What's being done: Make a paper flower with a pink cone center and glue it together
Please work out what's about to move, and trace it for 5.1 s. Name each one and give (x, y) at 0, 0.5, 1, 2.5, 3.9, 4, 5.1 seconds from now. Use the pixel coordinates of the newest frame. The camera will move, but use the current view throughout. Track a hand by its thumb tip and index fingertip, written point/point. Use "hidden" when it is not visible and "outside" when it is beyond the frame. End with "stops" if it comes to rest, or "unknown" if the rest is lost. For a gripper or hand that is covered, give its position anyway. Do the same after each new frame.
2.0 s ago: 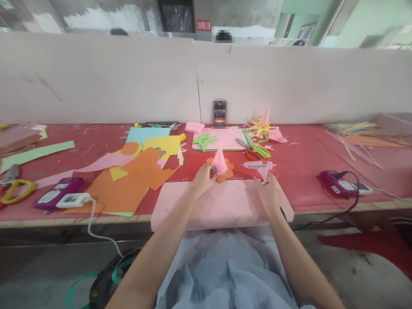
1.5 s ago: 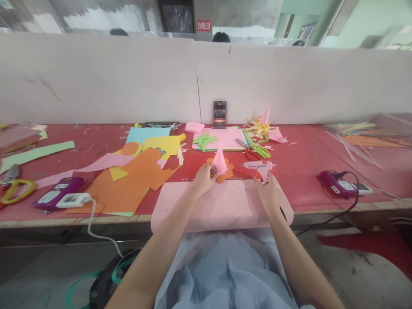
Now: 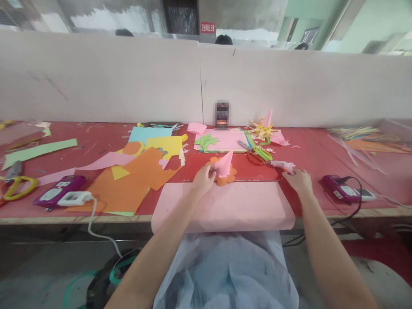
left hand: (214, 173)/(216, 170) (212, 173)/(216, 170) (211, 172)/(215, 170) (207, 167)/(209, 164) (210, 171)/(213, 168) (211, 172)/(214, 170) (213, 173)/(219, 175)
right hand: (284, 174)/(292, 170) (224, 169)/(228, 161) (222, 174)/(227, 164) (225, 175)/(221, 172) (219, 178)/(217, 176) (219, 177)/(217, 176) (240, 166)/(237, 166)

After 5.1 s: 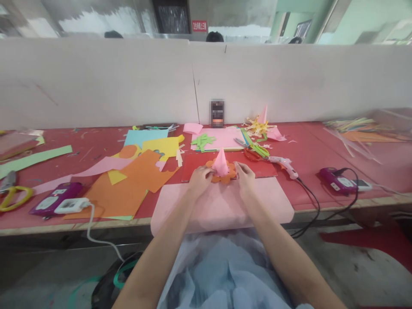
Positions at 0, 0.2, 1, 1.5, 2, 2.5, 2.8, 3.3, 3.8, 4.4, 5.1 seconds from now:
orange paper flower with pink cone center: (221, 167) (220, 167) (220, 165) (219, 167) (219, 167) (219, 166) (218, 165) (214, 165) (214, 165) (211, 167) (213, 174)
left hand: (211, 173)/(217, 174) (211, 170)/(216, 168) (217, 171)/(217, 172) (184, 157)/(190, 165) (205, 167)/(207, 160) (211, 171)/(209, 161) (205, 162)/(206, 161) (206, 164)/(207, 167) (206, 164)/(206, 165) (197, 160)/(198, 162) (203, 164)/(203, 165)
right hand: (237, 164)/(234, 164) (229, 166)/(226, 166) (220, 172)/(218, 178) (229, 167)/(223, 167) (226, 168)/(228, 161) (219, 171)/(223, 162) (221, 169)/(226, 158) (218, 172)/(220, 159) (219, 172)/(221, 159) (217, 174)/(218, 162) (215, 176)/(215, 166)

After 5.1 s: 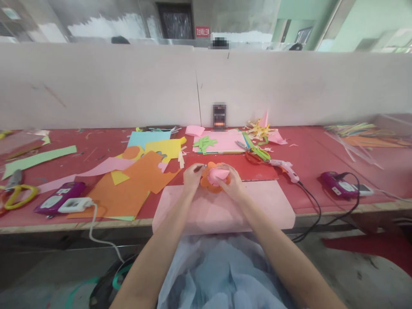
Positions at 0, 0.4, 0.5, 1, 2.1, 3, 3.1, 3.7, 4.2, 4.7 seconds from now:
left hand: (205, 166)/(205, 167) (202, 165)/(203, 166) (201, 165)/(201, 166) (202, 163)/(202, 165) (193, 161)/(194, 165) (206, 163)/(208, 166) (207, 164)/(209, 167) (210, 166)/(208, 173) (214, 170)/(207, 177) (215, 170)/(212, 177)
right hand: (217, 178)/(217, 168) (216, 179)/(217, 167) (215, 181)/(218, 164) (227, 167)/(225, 168) (226, 169)/(226, 172) (230, 167)/(228, 169) (229, 168)/(228, 170) (229, 168)/(228, 171) stops

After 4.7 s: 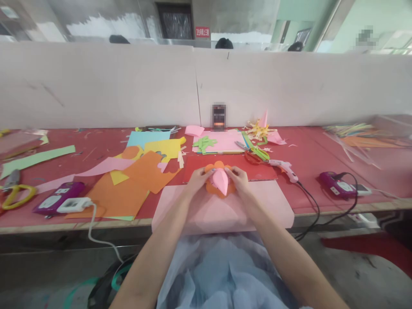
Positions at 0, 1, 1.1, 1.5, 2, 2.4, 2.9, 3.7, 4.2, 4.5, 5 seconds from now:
orange paper flower with pink cone center: (219, 179) (219, 178) (219, 178) (219, 178) (217, 176) (217, 175) (217, 172) (212, 169) (214, 170) (217, 173) (218, 172)
left hand: (215, 170)/(211, 177) (213, 168)/(213, 170) (213, 168)/(213, 170) (212, 169)/(213, 170) (210, 165)/(209, 171) (210, 167)/(210, 170) (208, 165)/(207, 171) (204, 163)/(204, 168) (207, 164)/(207, 165) (208, 166)/(209, 168) (209, 166)/(207, 162)

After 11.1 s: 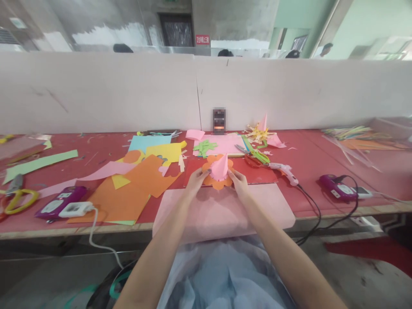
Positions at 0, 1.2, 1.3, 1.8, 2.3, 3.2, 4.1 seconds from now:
orange paper flower with pink cone center: (219, 171) (219, 171) (219, 171) (220, 168) (221, 170) (230, 164) (220, 169)
left hand: (211, 170)/(212, 169) (211, 170)/(212, 169) (211, 170)/(212, 169) (213, 170)/(214, 169) (214, 173)/(215, 170) (192, 164)/(192, 161) (211, 172)/(213, 173)
right hand: (228, 171)/(225, 173) (228, 170)/(225, 174) (228, 170)/(225, 174) (230, 169)/(226, 173) (233, 169)/(230, 176) (239, 167)/(238, 172) (232, 169)/(228, 170)

